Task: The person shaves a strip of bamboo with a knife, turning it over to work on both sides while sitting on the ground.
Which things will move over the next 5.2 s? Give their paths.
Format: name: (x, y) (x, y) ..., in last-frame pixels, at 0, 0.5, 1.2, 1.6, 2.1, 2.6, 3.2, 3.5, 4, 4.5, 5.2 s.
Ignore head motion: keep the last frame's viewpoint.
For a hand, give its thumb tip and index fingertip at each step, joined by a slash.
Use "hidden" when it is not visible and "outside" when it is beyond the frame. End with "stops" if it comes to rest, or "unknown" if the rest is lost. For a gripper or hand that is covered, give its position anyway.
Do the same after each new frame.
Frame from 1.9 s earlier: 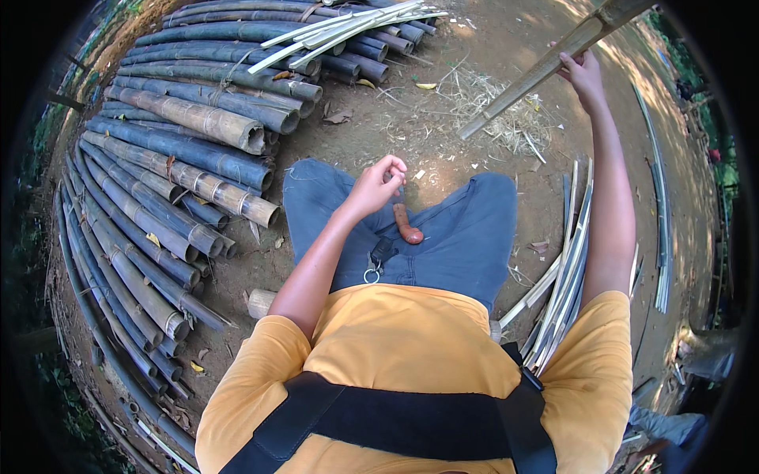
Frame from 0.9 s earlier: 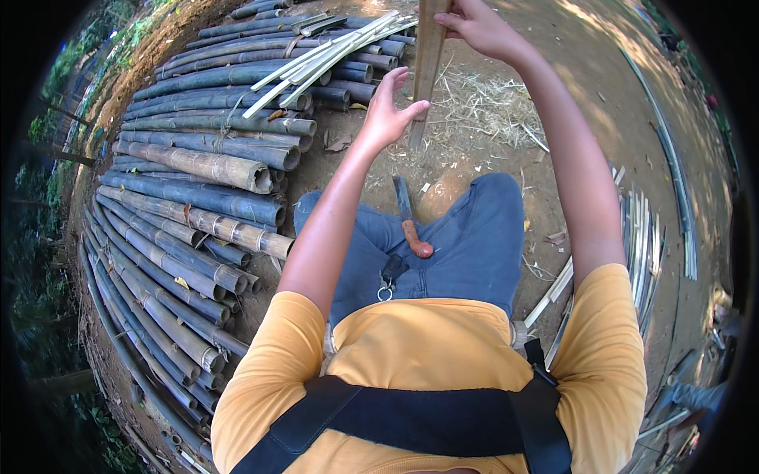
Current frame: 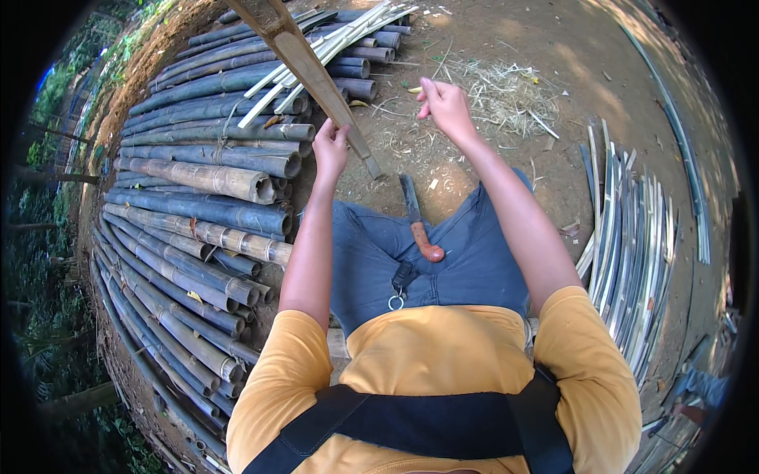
wide split bamboo strip: (318, 81) (344, 83) (335, 80) (339, 101) (367, 84) (418, 50) (472, 63) (406, 100) (335, 160) (336, 150) (323, 147)
knife with wooden handle: (416, 220) (416, 220) (416, 220) (416, 218) (417, 220) (417, 220) (417, 220) (417, 220) (417, 220) (415, 217) (434, 194)
left hand: (347, 128)/(346, 121) (357, 126)/(356, 118) (353, 125)/(355, 122) (352, 124)/(352, 118) (370, 124)/(368, 116) (369, 133)/(353, 123) (359, 165)/(351, 162) (327, 159)/(319, 155) (279, 179)/(278, 166) (286, 160)/(288, 154) (260, 151)/(266, 146)
right hand: (428, 95)/(424, 98) (480, 167)/(480, 157) (302, 303)/(352, 335) (415, 220)/(424, 208) (374, 136)/(383, 104) (410, 73)/(415, 66) (499, 53)/(503, 57) (451, 82)/(452, 86) (381, 137)/(378, 139) (411, 232)/(428, 214) (432, 194)/(433, 201)

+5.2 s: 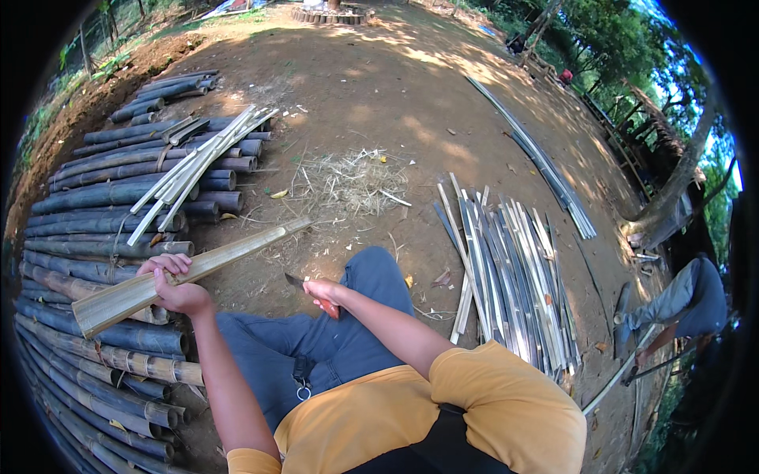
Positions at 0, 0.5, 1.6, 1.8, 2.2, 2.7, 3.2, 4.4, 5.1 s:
wide split bamboo strip: (208, 261) (202, 270) (165, 223) (164, 221) (177, 217) (179, 222) (180, 231) (180, 236) (152, 252)
knife with wooden handle: (308, 289) (341, 265) (273, 256) (259, 259) (267, 251) (287, 251) (291, 251) (297, 250) (277, 264)
left hand: (157, 268)/(160, 263) (142, 284)/(149, 285) (138, 194)/(143, 195) (132, 194)/(134, 197) (132, 187)/(140, 198) (110, 201)/(117, 208) (107, 212)/(116, 219) (108, 218)/(116, 226) (80, 230)/(88, 238)
right hand: (307, 289)/(309, 295) (358, 283)/(369, 285) (287, 284)/(291, 277) (282, 287)/(285, 281) (289, 279)/(290, 275) (298, 270)/(300, 269) (301, 267)/(303, 267) (305, 258)/(307, 261) (292, 273)/(295, 274)

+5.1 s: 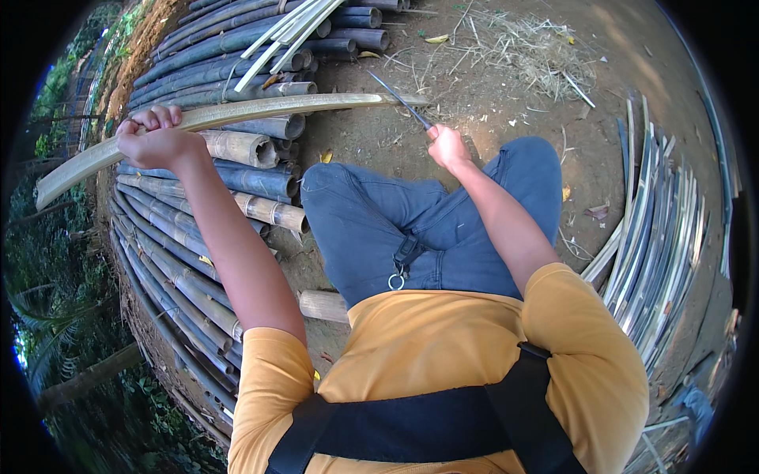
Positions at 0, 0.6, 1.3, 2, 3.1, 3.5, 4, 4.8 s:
wide split bamboo strip: (231, 113) (232, 115) (194, 111) (182, 112) (232, 92) (246, 85) (279, 90) (235, 117)
knife with wooden handle: (420, 117) (433, 119) (439, 107) (439, 109) (437, 111) (439, 112) (432, 112) (429, 125)
left hand: (129, 123)/(140, 127) (125, 129)/(141, 132) (106, 161)/(130, 90) (110, 147)/(140, 117) (188, 76)/(158, 86) (218, 73)/(192, 68) (176, 104)/(242, 72) (209, 98)/(235, 110)
right hand: (436, 133)/(439, 134) (439, 133)/(443, 134) (450, 136)/(455, 132) (451, 138)/(456, 133) (449, 135)/(454, 134) (447, 132)/(451, 134) (443, 141)/(447, 137) (432, 150)/(438, 149)

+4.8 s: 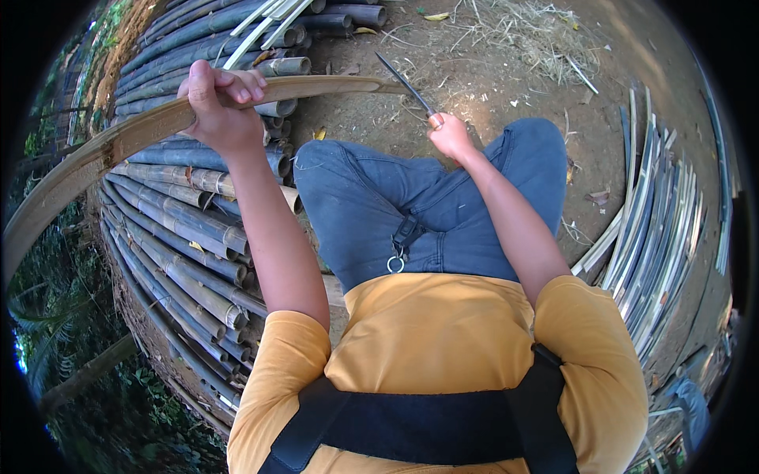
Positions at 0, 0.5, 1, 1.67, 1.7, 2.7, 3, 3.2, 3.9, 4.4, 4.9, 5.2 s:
wide split bamboo strip: (219, 97) (233, 114) (239, 113) (228, 108) (227, 109) (241, 94) (240, 98) (234, 106) (227, 121) (228, 124) (230, 113) (236, 117)
knife with wooden handle: (423, 103) (398, 106) (405, 102) (405, 102) (403, 102) (420, 107) (408, 101) (421, 107) (424, 109) (385, 95) (388, 95) (379, 104)
left hand: (191, 78)/(219, 90) (160, 111)/(181, 121) (156, 120)/(176, 128) (158, 105)/(181, 114) (158, 106)/(181, 115) (166, 84)/(190, 94) (163, 93)/(185, 103) (161, 100)/(181, 110) (161, 117)/(179, 123) (164, 120)/(183, 129) (165, 108)/(186, 119) (163, 115)/(183, 124)
right hand: (426, 129)/(433, 128) (417, 129)/(417, 124) (420, 119)/(421, 123) (421, 116)/(423, 118) (420, 117)/(421, 118) (425, 117)/(426, 117) (425, 118)/(427, 119) (429, 117)/(432, 120) (434, 119)/(440, 124) (409, 122)/(408, 113) (414, 123)/(413, 118) (408, 117)/(409, 121)

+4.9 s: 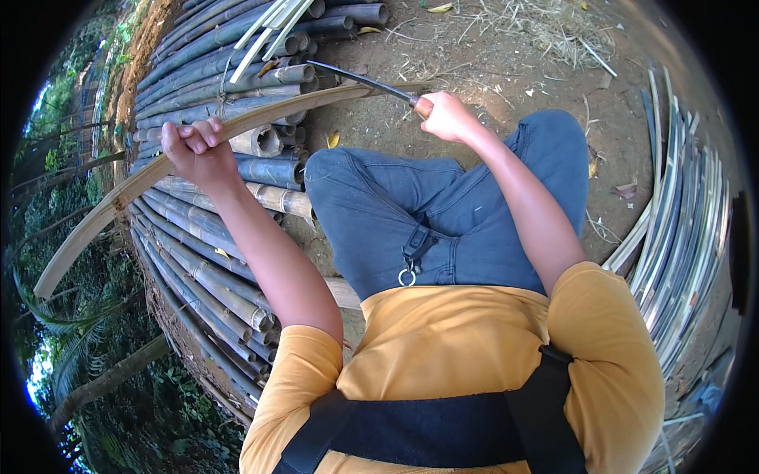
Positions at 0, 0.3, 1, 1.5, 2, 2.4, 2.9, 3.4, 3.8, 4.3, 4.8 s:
wide split bamboo strip: (229, 128) (236, 131) (230, 113) (230, 110) (235, 115) (229, 118) (229, 125) (227, 112) (220, 106) (212, 118) (211, 126)
knife with wooden handle: (398, 94) (389, 104) (417, 92) (401, 92) (386, 97) (405, 94) (415, 96) (409, 94) (433, 93) (430, 98) (449, 105)
left hand: (165, 131)/(185, 139) (165, 136)/(184, 144) (170, 110)/(195, 124) (167, 105)/(191, 116) (163, 114)/(188, 123) (162, 118)/(183, 126) (164, 125)/(183, 133) (162, 107)/(187, 114) (172, 89)/(198, 97) (175, 93)/(199, 102) (170, 108)/(194, 115)
right hand: (428, 121)/(426, 116) (420, 115)/(422, 120) (437, 110)/(437, 114) (421, 113)/(421, 114) (419, 115)/(419, 120) (426, 118)/(425, 116) (427, 109)/(430, 116) (430, 112)/(433, 114) (440, 107)/(443, 113) (442, 108)/(448, 111) (454, 115)/(462, 122)

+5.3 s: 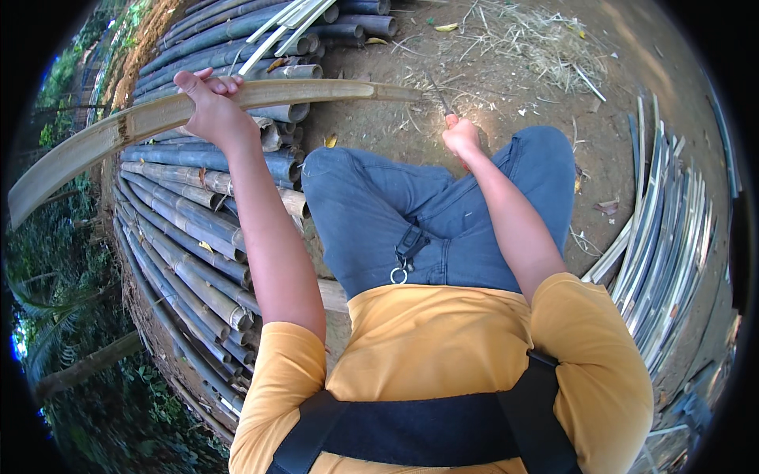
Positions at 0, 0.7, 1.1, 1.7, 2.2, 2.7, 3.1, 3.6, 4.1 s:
wide split bamboo strip: (225, 97) (232, 57) (245, 63) (254, 59) (255, 66) (250, 75) (249, 89) stops
knife with wooden handle: (446, 107) (442, 103) (423, 92) (419, 96) (404, 98) (418, 98) (411, 99) (420, 104) (440, 116)
left hand: (180, 76)/(207, 73) (209, 42)/(201, 46) (221, 33)/(214, 43) (224, 37)/(216, 44) (225, 45)/(225, 52) (214, 60)/(210, 67) (204, 76)/(200, 83) stops
right hand: (446, 122)/(451, 133) (443, 118)/(446, 129) (427, 120)/(433, 117) (422, 122)/(427, 119) (417, 124)/(423, 120) (420, 118)/(422, 122) (422, 121)/(424, 125) (429, 121)/(432, 125) (438, 127)/(441, 132)

